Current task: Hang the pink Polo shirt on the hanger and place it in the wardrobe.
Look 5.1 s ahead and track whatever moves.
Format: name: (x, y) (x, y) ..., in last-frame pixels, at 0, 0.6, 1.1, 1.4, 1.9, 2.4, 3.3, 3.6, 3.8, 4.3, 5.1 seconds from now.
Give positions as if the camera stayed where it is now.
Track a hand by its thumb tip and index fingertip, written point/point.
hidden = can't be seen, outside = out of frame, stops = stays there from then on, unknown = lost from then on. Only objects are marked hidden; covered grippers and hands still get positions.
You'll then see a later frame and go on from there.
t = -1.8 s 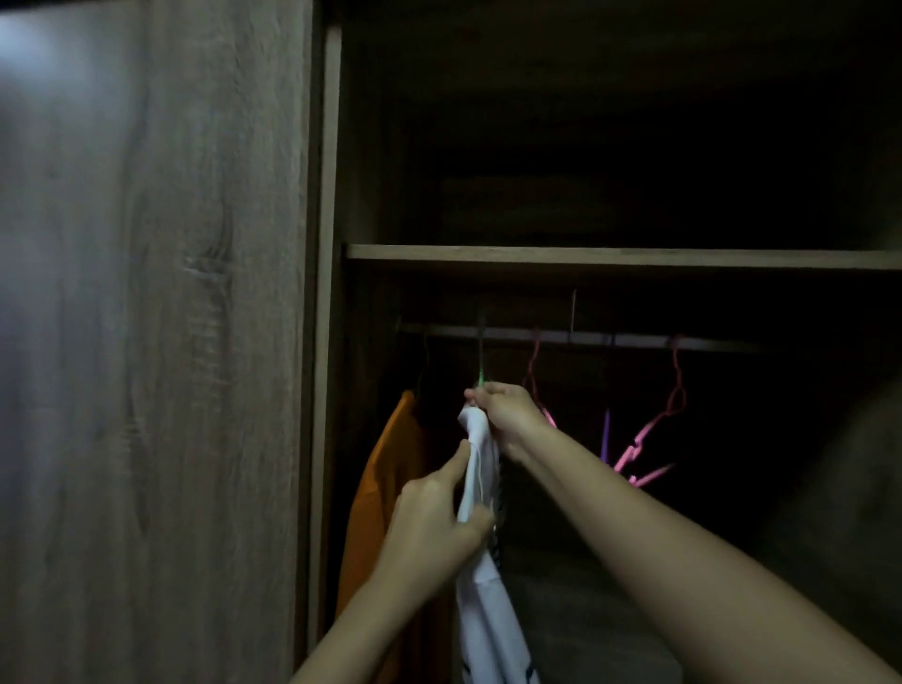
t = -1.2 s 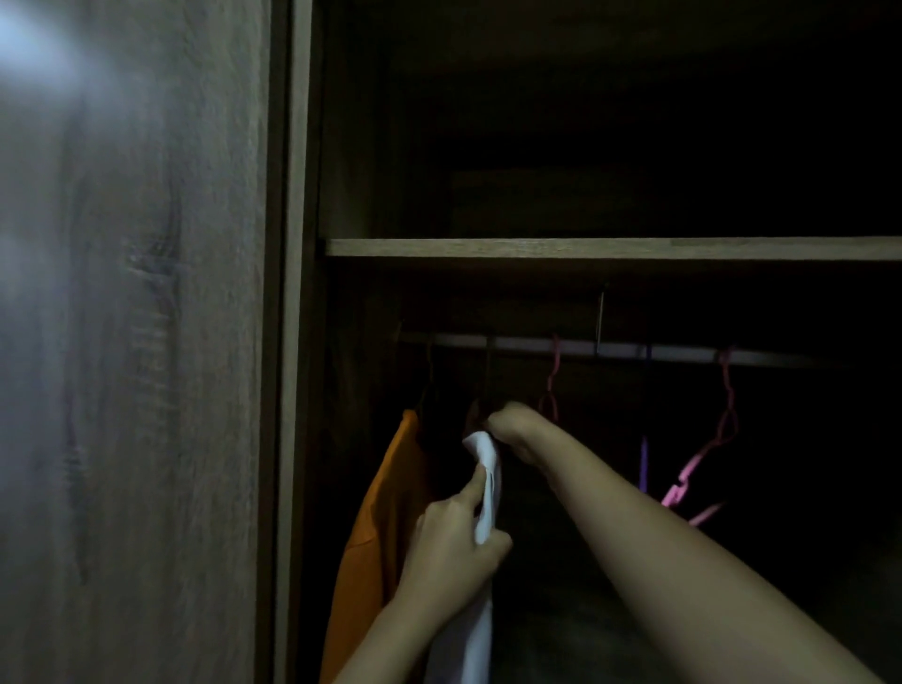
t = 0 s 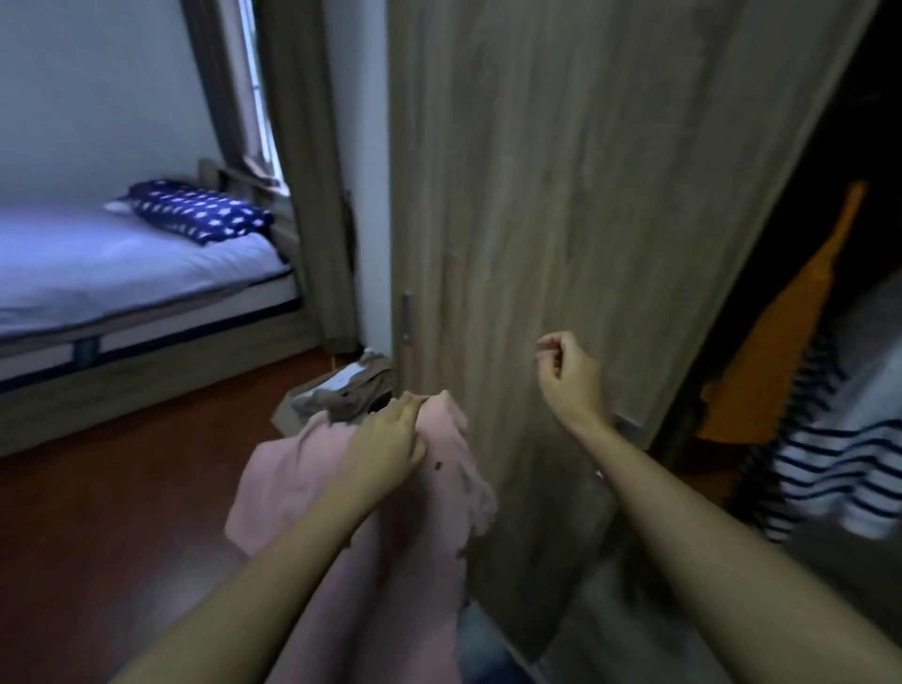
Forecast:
pink polo shirt: (381, 543) (347, 532) (334, 493) (353, 502) (352, 497) (353, 545) outside outside outside outside outside
left hand: (418, 439)/(417, 397) (325, 497)/(317, 453) (326, 411)/(326, 395) (393, 395)/(401, 388) (400, 368)/(396, 356) (319, 413)/(318, 390) (606, 397)/(615, 367) (726, 440)/(724, 418) (760, 466)/(772, 430) (782, 452)/(834, 468) (829, 433)/(853, 414)
right hand: (546, 356)/(539, 346) (396, 403)/(391, 387) (423, 375)/(416, 367) (449, 410)/(439, 404) (449, 374)/(434, 360) (489, 402)/(484, 389) outside outside outside outside outside

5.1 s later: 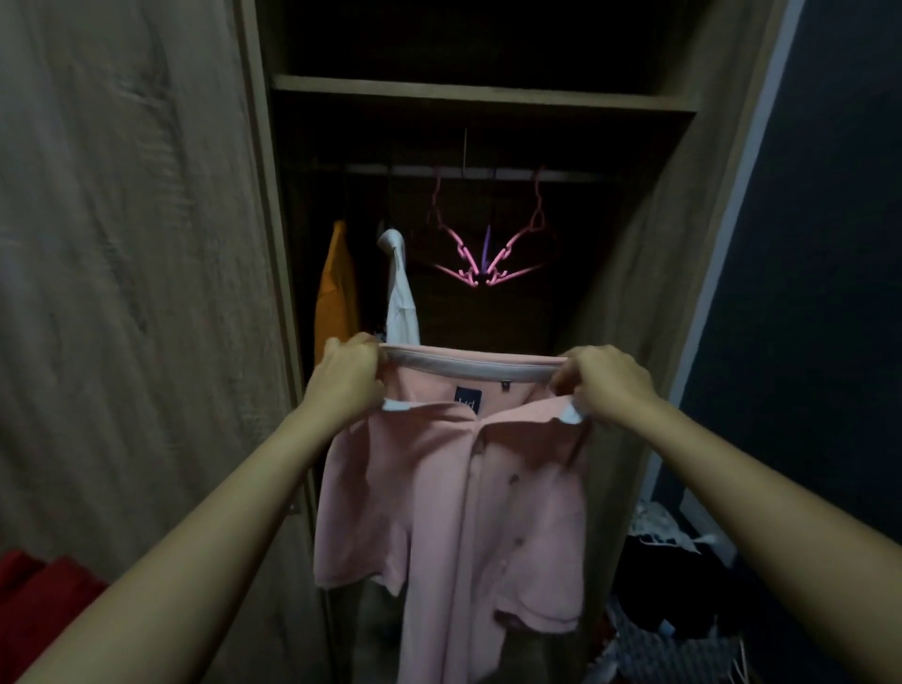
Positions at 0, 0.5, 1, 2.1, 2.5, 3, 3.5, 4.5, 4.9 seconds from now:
pink polo shirt: (454, 515) (503, 427) (544, 377) (487, 480) (473, 471) (512, 454) (543, 464) (489, 451) (446, 432)
pink plastic hanger: (454, 251) (454, 251) (456, 251) (379, 344) (424, 379) (453, 314) (542, 317) (502, 307) (440, 281)
left hand: (368, 377)/(381, 360) (420, 266)/(429, 258) (463, 232)/(455, 239) (333, 354)/(341, 337) (383, 402)/(392, 380) (383, 366)/(376, 336) (393, 412)/(420, 390) (418, 320)/(410, 314) (357, 294)/(359, 289)
right hand: (573, 394)/(548, 387) (565, 292)/(540, 290) (568, 266)/(550, 255) (520, 372)/(507, 345) (480, 359)/(451, 327) (479, 268)/(500, 287) (577, 287)/(563, 300) (547, 277)/(540, 270) (614, 325)/(611, 346)

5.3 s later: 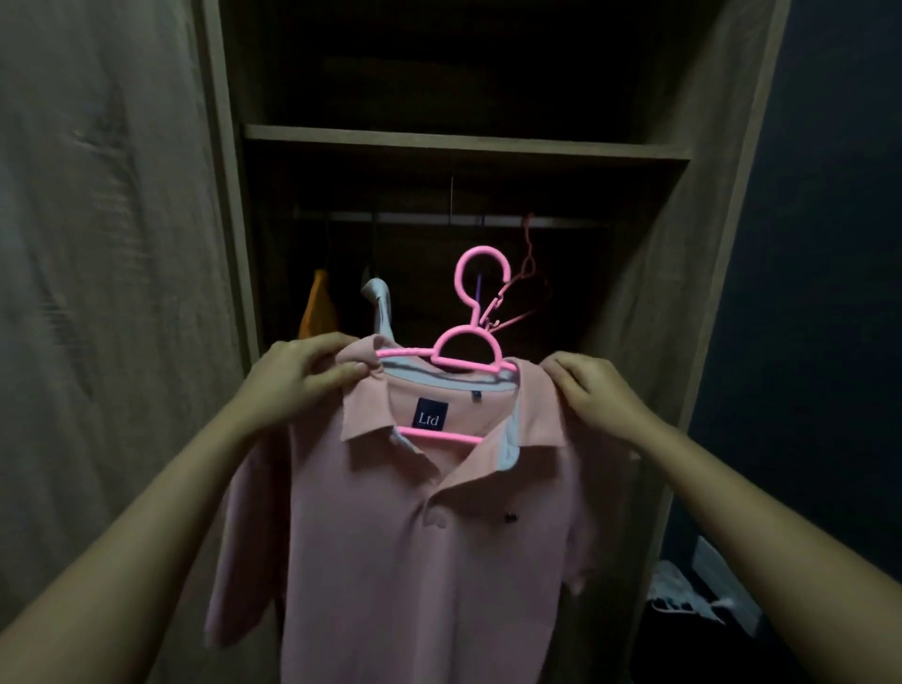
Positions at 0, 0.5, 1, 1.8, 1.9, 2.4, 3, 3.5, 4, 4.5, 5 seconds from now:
pink polo shirt: (423, 543) (448, 540) (449, 532) (429, 524) (444, 531) (502, 528) (487, 538) (385, 533) (441, 477) (446, 372) (448, 395)
pink plastic hanger: (462, 372) (454, 360) (461, 361) (432, 345) (452, 348) (510, 315) (493, 348) (400, 354) (422, 271) (433, 218) (435, 242)
left hand: (366, 365)/(373, 350) (370, 367)/(377, 353) (377, 364)/(385, 348) (349, 348)/(362, 339) (373, 352)/(385, 342) (309, 420)/(305, 398) (343, 404)/(361, 366) (354, 401)/(338, 417) (466, 381)/(452, 340) (450, 295)/(437, 255) (454, 318)/(427, 283)
right hand: (545, 364)/(534, 379) (529, 358)/(552, 378) (573, 351)/(547, 356) (619, 354)/(621, 326) (555, 342)/(556, 318) (562, 301)/(567, 294) (544, 343)/(543, 336) (421, 350)/(425, 362) (425, 302)/(421, 314) (407, 255)/(411, 256) (406, 281)/(414, 278)

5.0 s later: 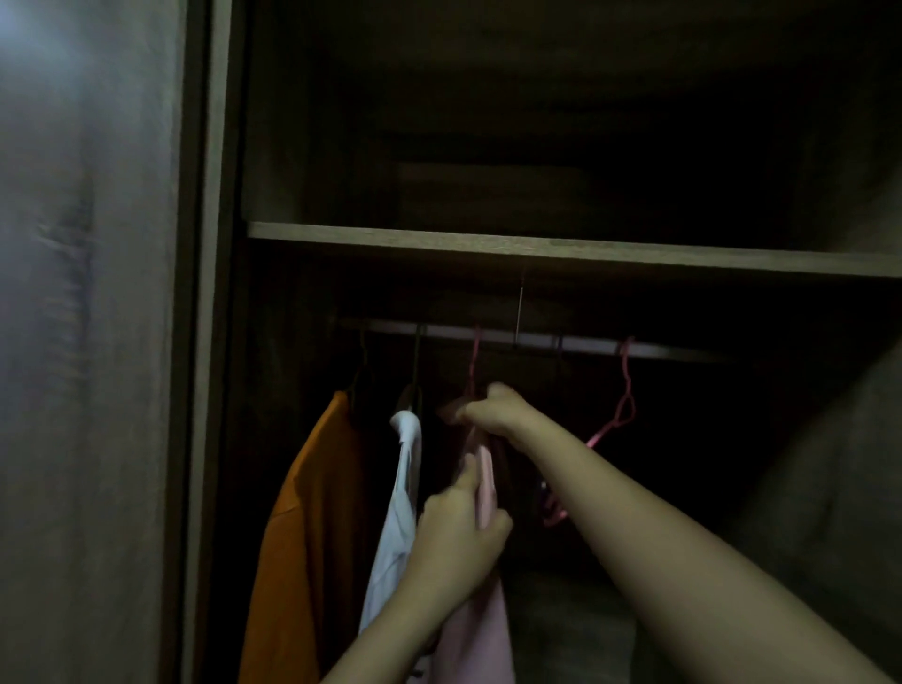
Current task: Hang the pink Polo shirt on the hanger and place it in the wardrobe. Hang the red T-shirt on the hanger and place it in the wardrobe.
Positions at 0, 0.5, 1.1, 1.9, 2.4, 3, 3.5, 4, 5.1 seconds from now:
pink polo shirt: (476, 628) outside stops
purple plastic hanger: (526, 481) (526, 481) (526, 481) (526, 481) (526, 481) (526, 481) (526, 481) (526, 481) (548, 454)
left hand: (497, 498)/(465, 434) outside/(108, 619) outside outside outside unknown
right hand: (443, 418)/(458, 412) (244, 602)/(252, 546) outside outside outside outside outside outside (787, 636)/(678, 568)

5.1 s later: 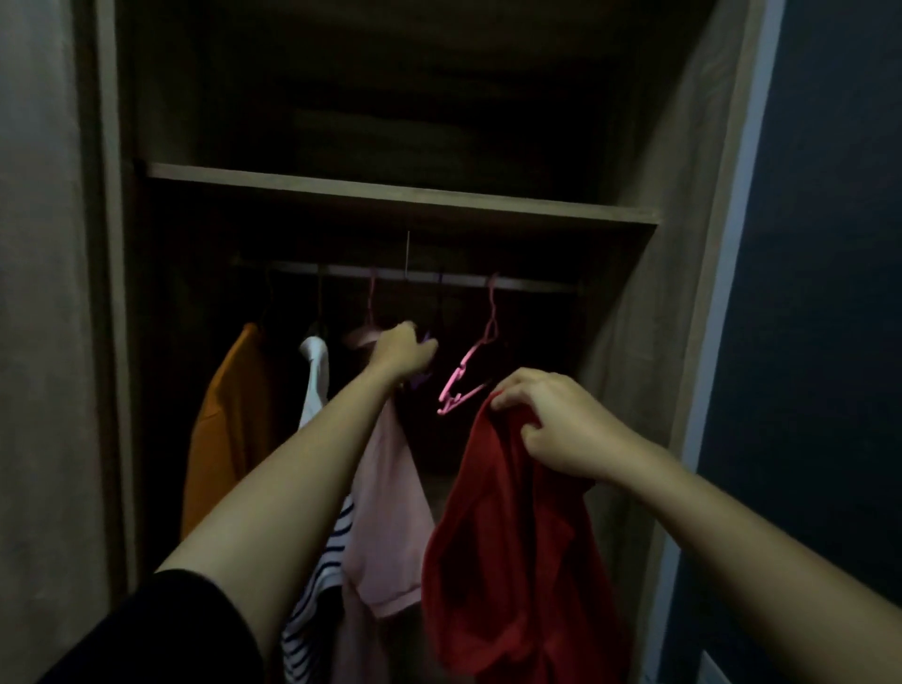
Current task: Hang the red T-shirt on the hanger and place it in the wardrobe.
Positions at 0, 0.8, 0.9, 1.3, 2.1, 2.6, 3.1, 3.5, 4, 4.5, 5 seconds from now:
red polo shirt: (514, 557) (498, 595) (487, 620) outside outside outside outside outside outside outside outside
purple plastic hanger: (424, 355) (395, 315) (355, 342) (193, 479) (245, 571) (332, 510) (368, 641) (379, 583) (312, 562) (273, 547) (280, 510)
left hand: (433, 341)/(413, 337) (371, 345)/(364, 359) (318, 363)/(316, 383) (28, 544)/(37, 581) (93, 605)/(105, 555) outside/(270, 653) (227, 638)/(252, 599) (235, 614)/(253, 527) (156, 568)/(156, 555) (146, 543)/(171, 514) (163, 521)/(145, 518)
right hand: (536, 423)/(489, 402) (540, 474)/(500, 436) (530, 480)/(494, 436) (494, 508)/(471, 457) (300, 464)/(364, 461) (379, 445)/(405, 439) (387, 594)/(436, 571) (411, 527)/(424, 517) (451, 538)/(425, 509) (431, 521)/(415, 482) (556, 520)/(548, 526)

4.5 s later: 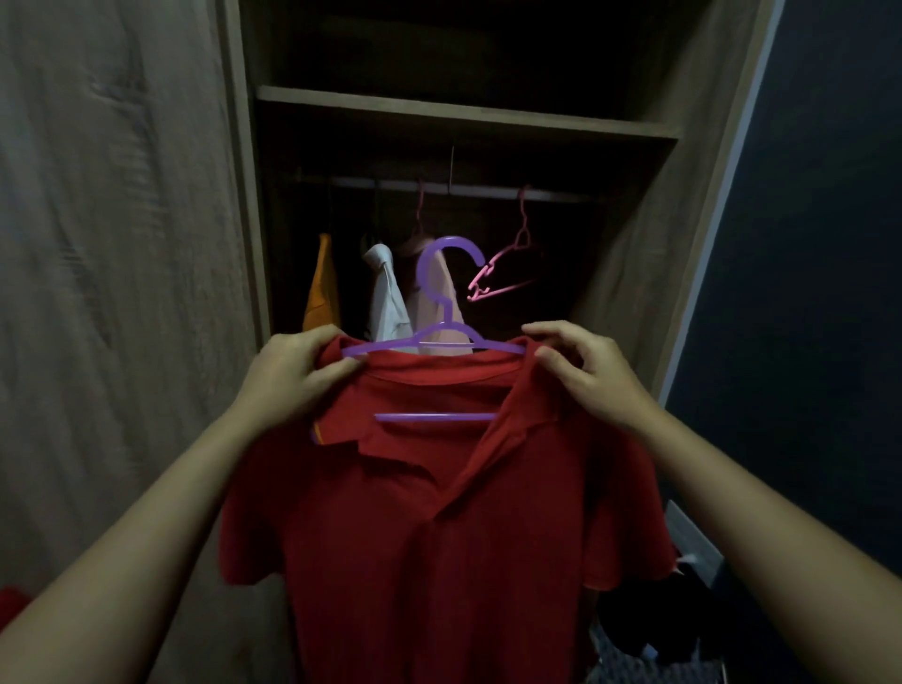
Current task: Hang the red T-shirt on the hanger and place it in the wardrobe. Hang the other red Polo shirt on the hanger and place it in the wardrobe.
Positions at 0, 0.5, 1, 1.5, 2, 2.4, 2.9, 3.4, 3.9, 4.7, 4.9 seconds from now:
red polo shirt: (437, 522) (435, 509) (442, 489) (465, 489) (465, 475) (470, 417) (463, 406) (517, 339) (519, 341) (498, 329) hidden
purple plastic hanger: (444, 358) (427, 348) (458, 320) (486, 312) (491, 326) (473, 288) (471, 281) (488, 193) (486, 193) hidden hidden
pink plastic hanger: (510, 265) (510, 265) (510, 265) (510, 265) (510, 265) (510, 265) (519, 260) (534, 255) (544, 246) hidden hidden
left hand: (366, 358)/(355, 352) (353, 355)/(349, 350) (355, 355)/(343, 291) (306, 385)/(318, 332) (462, 390)/(468, 385) (482, 345)/(473, 357) (487, 328)/(475, 339) (517, 222)/(505, 235) (510, 244)/(492, 252) (219, 438)/(188, 432) outside
right hand: (540, 340)/(521, 324) (602, 354)/(594, 362) (552, 324)/(553, 320) (568, 322)/(569, 319) (518, 321)/(512, 309) (496, 261)/(513, 256) (488, 264)/(518, 248) (555, 272)/(554, 252) (558, 273)/(558, 245) (280, 420)/(266, 403) (109, 529)/(104, 504)

